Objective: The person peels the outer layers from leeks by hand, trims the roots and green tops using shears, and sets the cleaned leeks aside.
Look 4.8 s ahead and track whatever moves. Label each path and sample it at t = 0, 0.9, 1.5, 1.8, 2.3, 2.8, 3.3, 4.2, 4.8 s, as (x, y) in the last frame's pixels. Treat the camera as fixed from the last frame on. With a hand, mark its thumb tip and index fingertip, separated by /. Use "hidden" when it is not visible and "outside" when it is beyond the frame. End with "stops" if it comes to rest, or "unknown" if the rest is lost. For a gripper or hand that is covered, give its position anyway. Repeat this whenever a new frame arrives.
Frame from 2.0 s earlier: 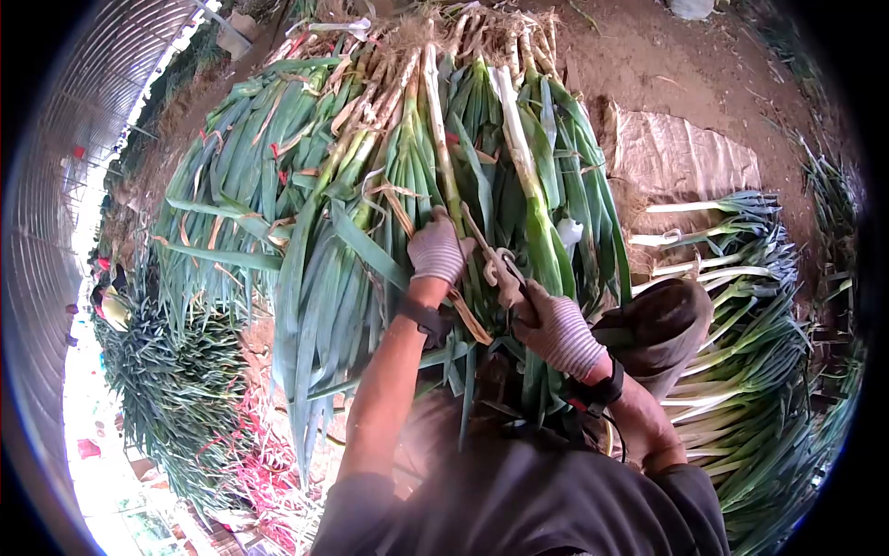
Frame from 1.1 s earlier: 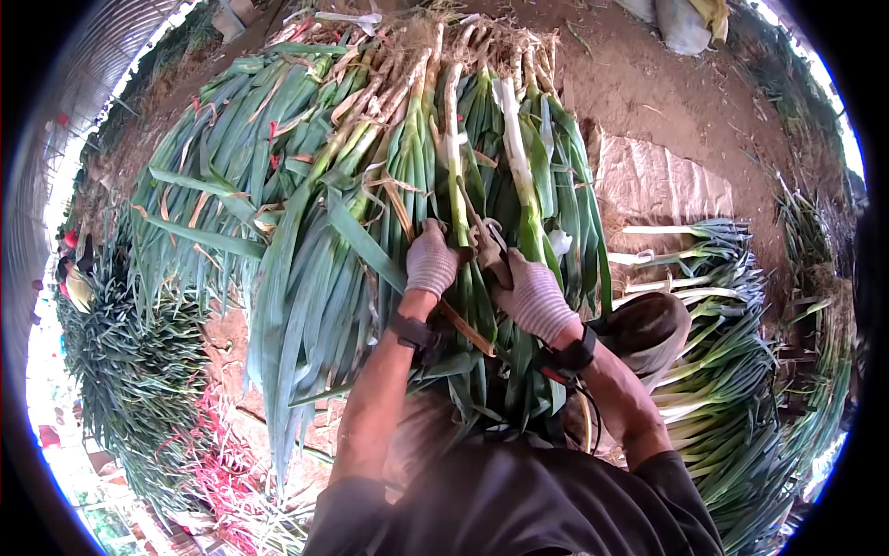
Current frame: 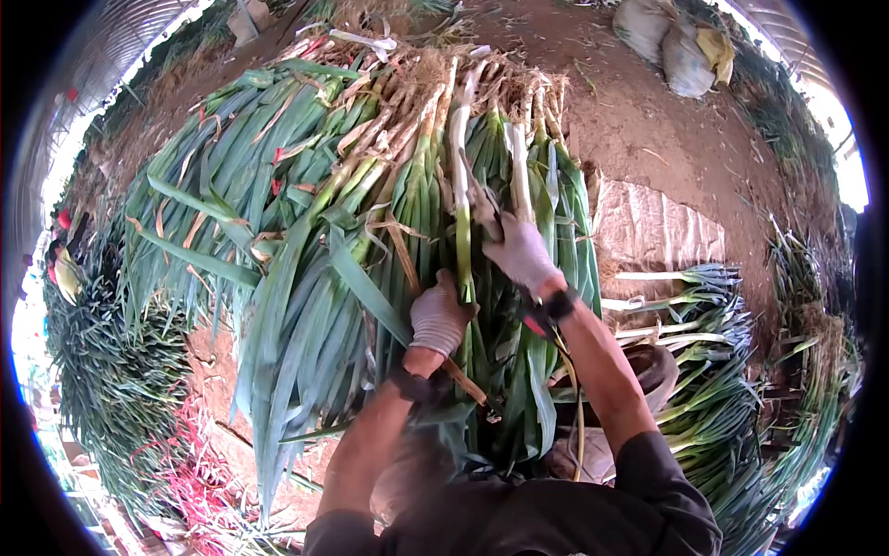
long-tipped metal trimming tool: (485, 208) (503, 271) (509, 352) (497, 331) (489, 286) (482, 219) (490, 274) (489, 211) (521, 267)
slender leek: (463, 236) (486, 252) stops
leek with brownish stalk: (435, 160) (422, 170) (467, 250) (463, 253) (463, 247) (462, 240) (466, 240) (470, 231) (523, 258)
left hand: (475, 307)/(448, 282) (419, 214)/(401, 186) (477, 322)/(462, 305) (467, 319)/(458, 307) (474, 319)/(458, 302) (476, 317)/(448, 288) (458, 277)/(432, 256) (482, 286)/(442, 258) (523, 344)/(512, 325)
right hand: (488, 246)/(500, 235) (505, 323)/(516, 305) (518, 399)/(528, 364) (507, 376)/(520, 344) (497, 324)/(513, 298) (489, 255)/(503, 240) (495, 313)/(512, 285) (496, 250)/(503, 239) (532, 312)/(535, 289)

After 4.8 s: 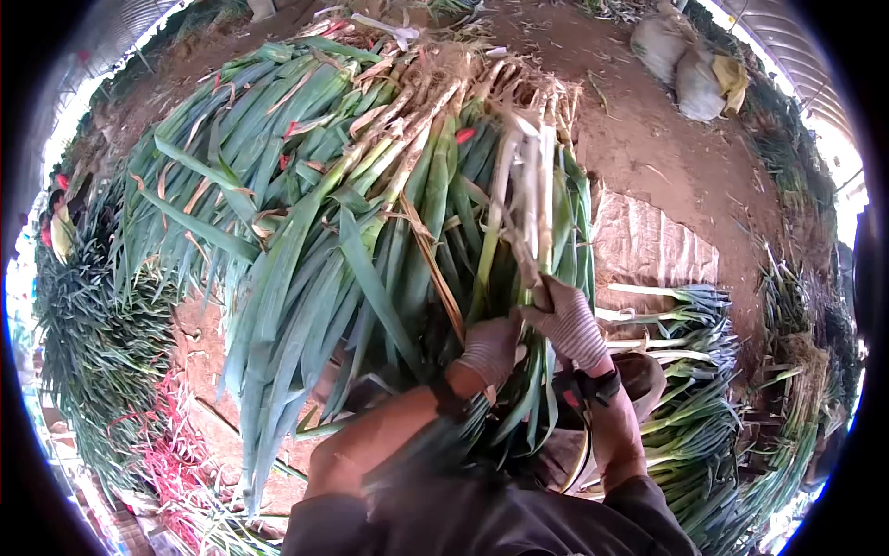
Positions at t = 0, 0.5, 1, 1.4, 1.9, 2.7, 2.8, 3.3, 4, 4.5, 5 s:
long-tipped metal trimming tool: (525, 264) (501, 281) (529, 311) (527, 307) (496, 354) (485, 304) (486, 308) (490, 282) (486, 194) (489, 221) (525, 294)
leek with curved stalk and dry leaf: (396, 188) (397, 180) (456, 235) (470, 246) (455, 266) (456, 245) (457, 245) (458, 247) (463, 250) (467, 254) (471, 265)
left hand: (519, 341)/(509, 321) (389, 211)/(380, 189) (457, 273)/(436, 260) (478, 259)/(461, 246) (440, 320)/(440, 306) (443, 283)/(438, 266) (447, 286)/(437, 265) (460, 288)/(442, 266) (462, 302)/(445, 272) (460, 312)/(445, 283) (466, 324)/(450, 296)
right hand: (532, 309)/(537, 288) (505, 327)/(511, 307) (527, 353)/(532, 332) (523, 351)/(530, 332) (498, 397)/(511, 377) (488, 340)/(505, 326) (490, 346)/(508, 332) (493, 322)/(510, 300) (484, 217)/(497, 217) (492, 257)/(505, 245) (521, 327)/(533, 314)

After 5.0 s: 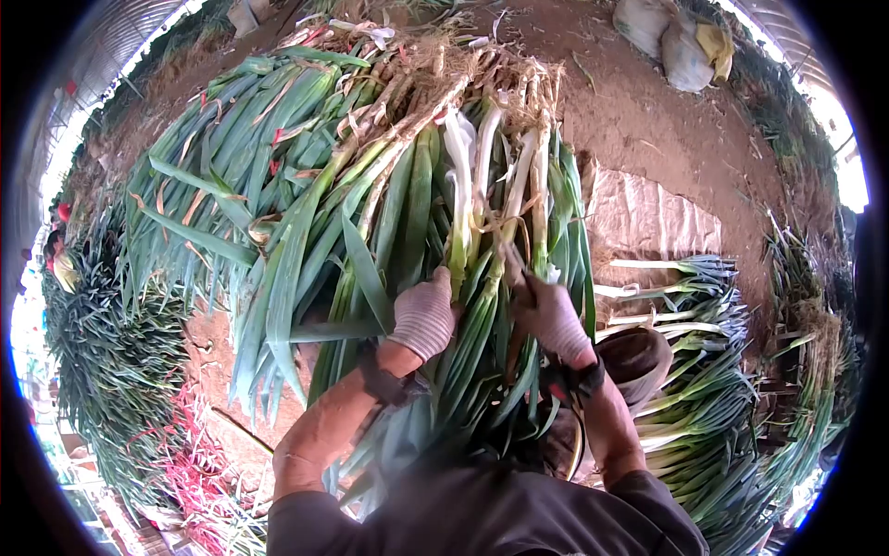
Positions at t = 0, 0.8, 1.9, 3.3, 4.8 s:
long-tipped metal trimming tool: (514, 271) (463, 272) (512, 276) (457, 201) (465, 246)
leek with curved stalk and dry leaf: (460, 247) (472, 286) stops
straight green-topped leek: hidden (395, 209) (429, 231) (421, 220) (437, 255)
left hand: (458, 306)/(441, 280) (395, 261)/(382, 248) (434, 245)/(417, 225) (422, 270)/(407, 249) (370, 205)/(357, 181)
right hand: (512, 304)/(524, 291) (474, 321)/(479, 291) (505, 329)/(514, 301) (462, 237)/(476, 223) (470, 295)/(479, 275)

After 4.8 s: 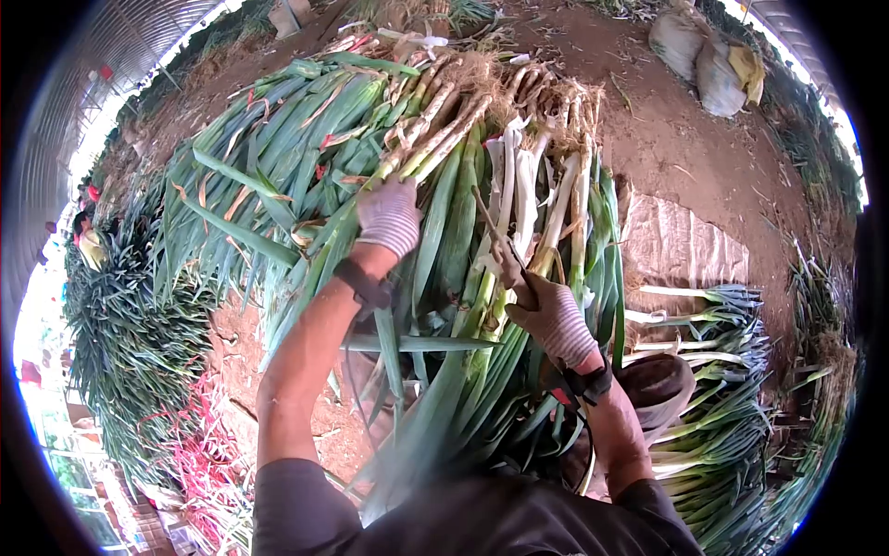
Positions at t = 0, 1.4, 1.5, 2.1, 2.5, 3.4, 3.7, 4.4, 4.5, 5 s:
long-tipped metal trimming tool: (508, 264) (514, 297) (521, 299) (507, 365) (530, 303) (563, 237) (519, 335) (560, 252) (561, 239) (565, 207)
large thick leek: (388, 188) (461, 229) (474, 248) (478, 255) (487, 251) (496, 243) (487, 248) (509, 256) stops
left hand: (417, 217)/(405, 192) (451, 263)/(427, 221) (462, 278)/(440, 236) (460, 271)/(447, 248) (456, 290)/(441, 253) (472, 293)/(445, 271) (473, 275)/(448, 244) (478, 291)/(457, 262) (478, 293)/(456, 262) (482, 302)/(454, 289)
right hand: (510, 312)/(520, 294) (518, 348)/(528, 324) (522, 347)/(535, 326) (505, 408)/(522, 379) (520, 343)/(539, 334) (548, 269)/(563, 270) (512, 381)/(526, 361) (544, 283)/(560, 283) (549, 267)/(562, 267) (552, 232)/(567, 231)

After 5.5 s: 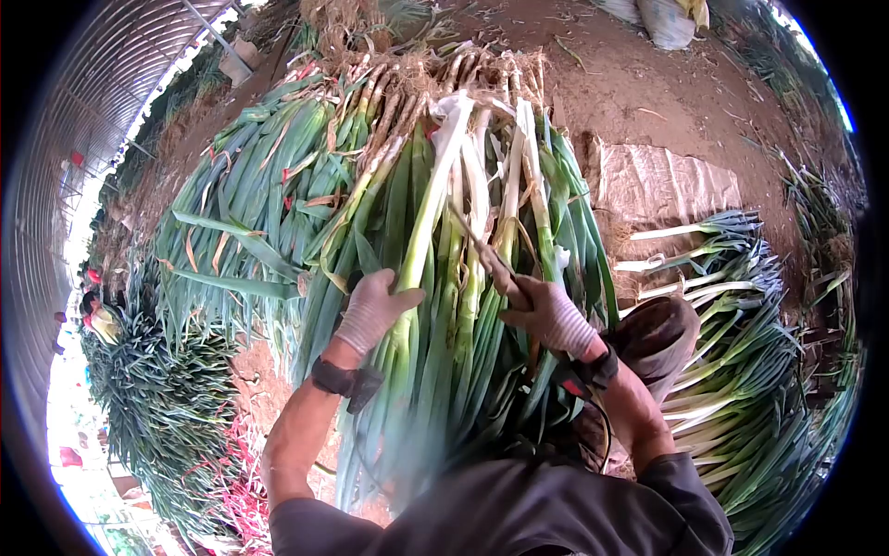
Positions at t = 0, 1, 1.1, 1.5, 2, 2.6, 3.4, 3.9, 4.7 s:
long-tipped metal trimming tool: (497, 272) (484, 255) (484, 254) (467, 277) (463, 301) (446, 222) (438, 152) (481, 219) (452, 265)
large thick leek: (417, 253) (418, 278) stops
leek with pale green neck: (354, 202) (340, 210) (340, 206) (388, 229) (403, 236) (399, 224) (401, 215) (454, 271) (433, 240)
left hand: (421, 294)/(397, 299) (337, 229)/(333, 221) (336, 222)/(330, 216) (389, 235)/(377, 221) (407, 257)/(396, 237) (410, 262)/(401, 242) (412, 265)/(402, 244) (443, 307)/(443, 274) (348, 264)/(338, 242)
right hand: (508, 307)/(519, 291) (487, 302)/(501, 286) (489, 301)/(502, 284) (477, 327)/(489, 301) (475, 346)/(484, 322) (448, 253)/(467, 240) (440, 182)/(457, 176) (479, 257)/(495, 245) (462, 302)/(469, 278)

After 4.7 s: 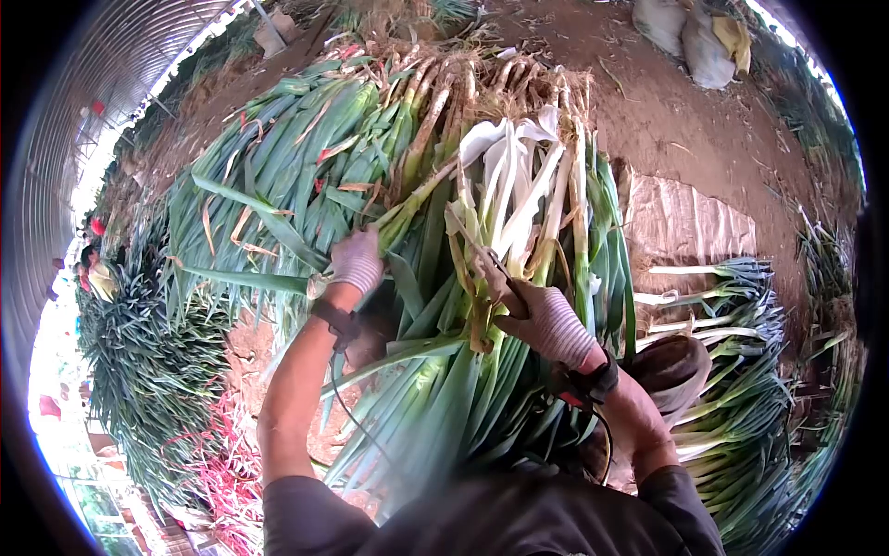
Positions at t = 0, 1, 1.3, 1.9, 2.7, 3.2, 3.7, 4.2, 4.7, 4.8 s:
long-tipped metal trimming tool: (497, 281) (509, 324) (514, 278) (513, 194) (541, 232) (563, 312) (599, 349) (578, 400) (578, 400) hidden
large thick leek: (511, 243) (511, 243) (511, 243) (511, 243) (511, 243) (511, 243) (511, 243) (480, 294) (479, 268) (472, 278)
leek with pale green neck: (485, 250) (485, 250) (485, 250) (485, 250) (485, 250) (485, 250) (465, 260) (427, 265) (397, 234) (434, 246)
leek with long blue-green leaves: (393, 222) (451, 246) (452, 247) (453, 243) (425, 247) (454, 246) (450, 232) (415, 242) (389, 218) (422, 232)
left hand: (379, 260)/(370, 235) (455, 280)/(430, 259) (458, 283)/(432, 264) (453, 286)/(431, 270) (425, 279)/(410, 251) (474, 282)/(442, 248) (470, 262)/(445, 213) (439, 267)/(427, 229) (412, 254)/(389, 211) (438, 271)/(415, 225)
right hand: (503, 320)/(512, 296) (511, 374)/(523, 349) (509, 323)/(528, 311) (505, 225)/(520, 221) (531, 272)/(548, 264) (553, 356)/(564, 337) (574, 383)/(596, 357) (505, 234)/(522, 250) (487, 219)/(496, 215) (469, 222)/(476, 217)

